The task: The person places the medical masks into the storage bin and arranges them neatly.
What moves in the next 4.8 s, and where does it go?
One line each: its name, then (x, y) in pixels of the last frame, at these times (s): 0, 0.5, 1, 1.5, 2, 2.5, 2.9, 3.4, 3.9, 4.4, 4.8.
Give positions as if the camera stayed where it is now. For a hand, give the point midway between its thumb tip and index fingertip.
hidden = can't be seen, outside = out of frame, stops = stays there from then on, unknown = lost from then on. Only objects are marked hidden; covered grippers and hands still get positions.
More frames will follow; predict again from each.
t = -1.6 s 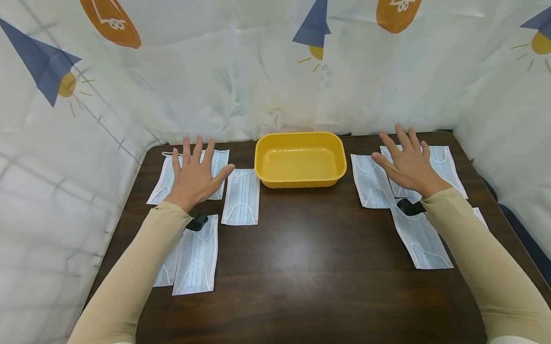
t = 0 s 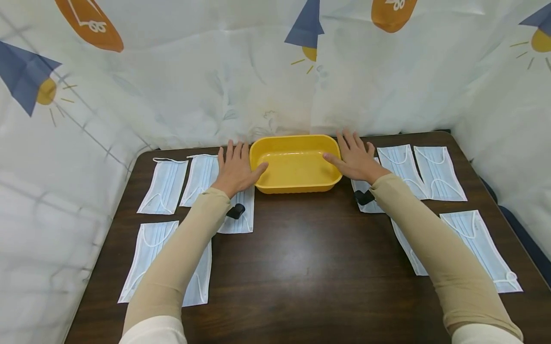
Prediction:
yellow plastic storage bin: (296, 164) (296, 166) (296, 168) (297, 173) (298, 179) (300, 186) (300, 192) (301, 203) stops
left hand: (247, 153) (242, 162) (242, 167) (242, 170) (241, 176) (243, 183) (242, 190) (241, 202) stops
right hand: (325, 142) (329, 151) (330, 156) (331, 161) (333, 167) (335, 172) (337, 180) (339, 191) (340, 191) (342, 181) (357, 169)

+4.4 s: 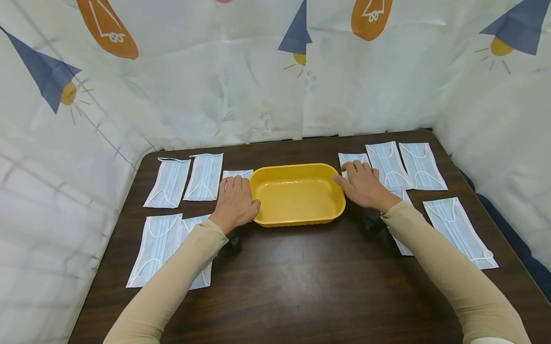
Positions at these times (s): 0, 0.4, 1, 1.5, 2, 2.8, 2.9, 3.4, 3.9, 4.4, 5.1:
right hand: (332, 173) (345, 162) (358, 156) (365, 159) (364, 161) (362, 163) (362, 163) (359, 164) (357, 166) (359, 167) (358, 174)

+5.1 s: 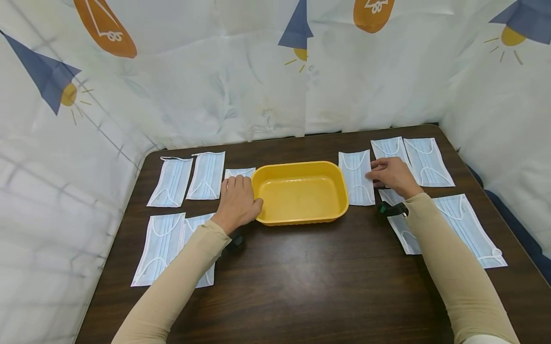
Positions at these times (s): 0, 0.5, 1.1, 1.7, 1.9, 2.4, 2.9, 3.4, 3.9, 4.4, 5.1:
light blue medical mask: (356, 178) (360, 175) (368, 168) (371, 155) (368, 152) (351, 154) (334, 164) (321, 172) (311, 180) (304, 186) (299, 198)
right hand: (362, 171) (366, 169) (375, 161) (379, 148) (377, 144) (360, 146) (339, 153) (323, 161) (309, 169) (301, 172) (290, 184)

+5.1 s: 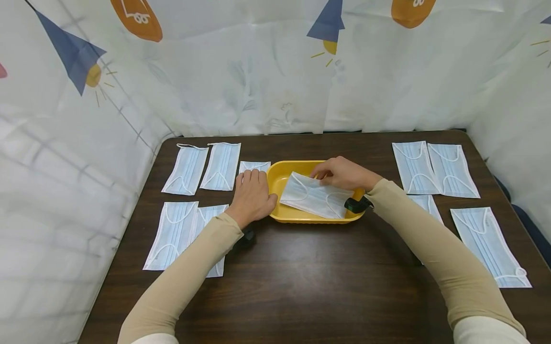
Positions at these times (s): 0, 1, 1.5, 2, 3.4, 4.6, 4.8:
right hand: (308, 182) (308, 184) (321, 176) (343, 160) (412, 143) (429, 156) (428, 158)

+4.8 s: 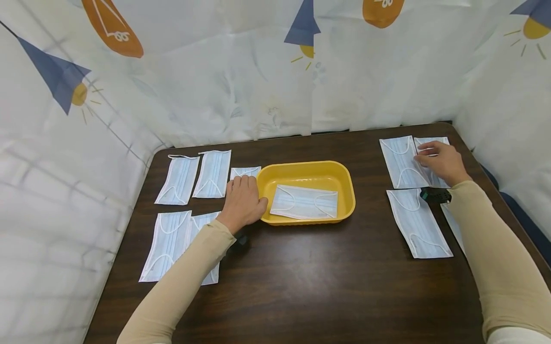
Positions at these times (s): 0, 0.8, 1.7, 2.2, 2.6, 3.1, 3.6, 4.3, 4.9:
light blue medical mask: (404, 161) (401, 162) (401, 162) (401, 164) (401, 164) (403, 159) (401, 155) (393, 150) (383, 148)
right hand: (414, 152) (412, 156) (411, 158) (409, 156) (410, 155) (412, 152) (411, 150) (403, 146) (395, 142)

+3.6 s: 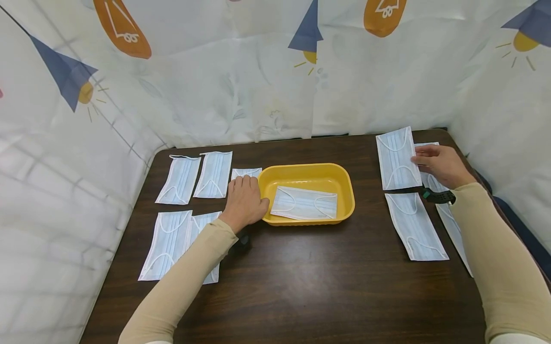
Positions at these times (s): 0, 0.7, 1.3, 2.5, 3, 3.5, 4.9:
light blue medical mask: (399, 159) (391, 153) (382, 150) (356, 146) (343, 150) (333, 158) (310, 180)
right hand: (408, 154) (401, 149) (393, 146) (364, 141) (351, 145) (340, 152) (312, 170)

